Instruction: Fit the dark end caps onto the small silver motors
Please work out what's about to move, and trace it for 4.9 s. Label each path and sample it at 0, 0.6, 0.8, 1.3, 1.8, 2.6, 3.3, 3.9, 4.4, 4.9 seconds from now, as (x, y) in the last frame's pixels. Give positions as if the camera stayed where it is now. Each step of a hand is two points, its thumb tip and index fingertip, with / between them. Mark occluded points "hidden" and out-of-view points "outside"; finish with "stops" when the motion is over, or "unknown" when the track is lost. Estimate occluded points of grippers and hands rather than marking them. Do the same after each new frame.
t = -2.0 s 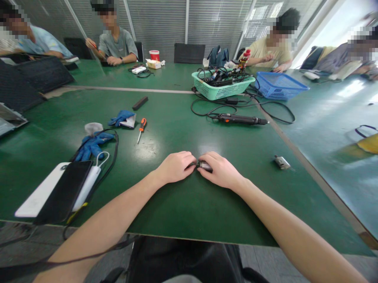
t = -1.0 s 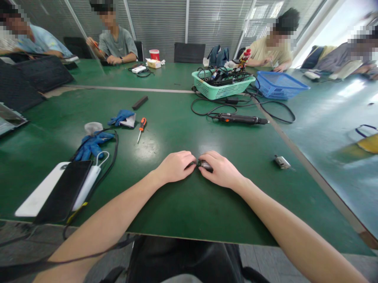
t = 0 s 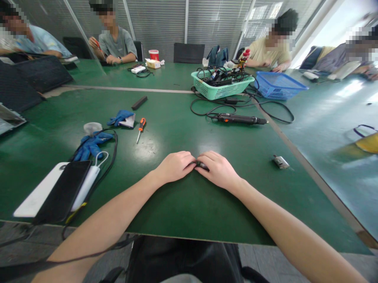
small silver motor: (202, 165) (202, 166) (202, 166) (202, 166) (219, 155) (242, 147) (263, 144) (264, 150) (217, 152) (195, 164)
small silver motor: (281, 162) (281, 162) (281, 162) (281, 162) (281, 162) (281, 162) hidden hidden hidden (206, 162)
right hand: (198, 167)/(197, 165) (199, 168)/(197, 166) (198, 168)/(197, 167) (200, 167)/(198, 168) (216, 156)/(215, 156) (237, 148)/(237, 148) (257, 146)/(259, 146) (254, 149)/(274, 152) (217, 157)/(216, 149) (203, 169)/(198, 152)

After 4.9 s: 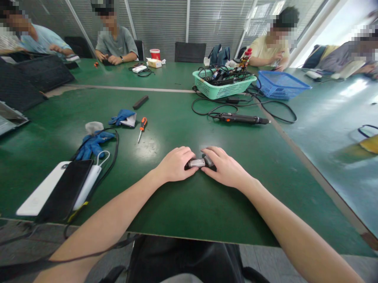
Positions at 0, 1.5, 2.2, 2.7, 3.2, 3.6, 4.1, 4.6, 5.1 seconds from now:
small silver motor: (209, 162) (204, 171) stops
left hand: (197, 168)/(194, 161) (195, 164)/(197, 154) (194, 172)/(192, 170) (195, 177)/(193, 174) (196, 177)/(194, 174) (197, 176)/(194, 174) (197, 175)/(194, 173) stops
right hand: (205, 168)/(200, 152) (205, 179)/(205, 170) (208, 178)/(208, 174) (206, 178)/(204, 173) stops

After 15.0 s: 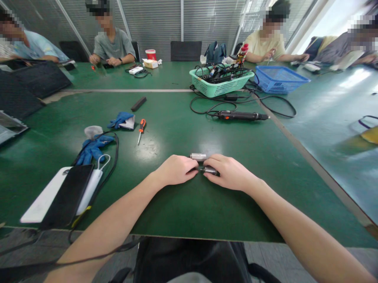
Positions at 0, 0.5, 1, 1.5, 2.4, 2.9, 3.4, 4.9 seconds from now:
right hand: (207, 174)/(206, 170) (210, 173)/(207, 168) (209, 174)/(207, 168) (207, 175)/(205, 170) (204, 176)/(202, 171) (203, 175)/(200, 175) (205, 176)/(201, 175) (205, 175)/(204, 172)

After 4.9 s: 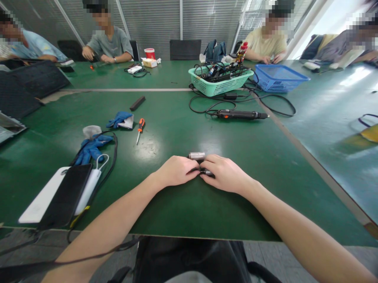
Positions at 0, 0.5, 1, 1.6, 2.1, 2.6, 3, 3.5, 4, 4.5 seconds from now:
small silver motor: (206, 172) (206, 171) (206, 172) (205, 171) (206, 171) (205, 173) (208, 172) (222, 163) (242, 156) (242, 157)
right hand: (203, 174)/(203, 171) (201, 174)/(202, 170) (201, 173)/(202, 170) (201, 173)/(202, 172) (202, 172)/(202, 172) (201, 174)/(201, 174) (205, 173)/(205, 174) (220, 164)/(221, 165) (240, 157)/(242, 159) (241, 158)/(243, 160)

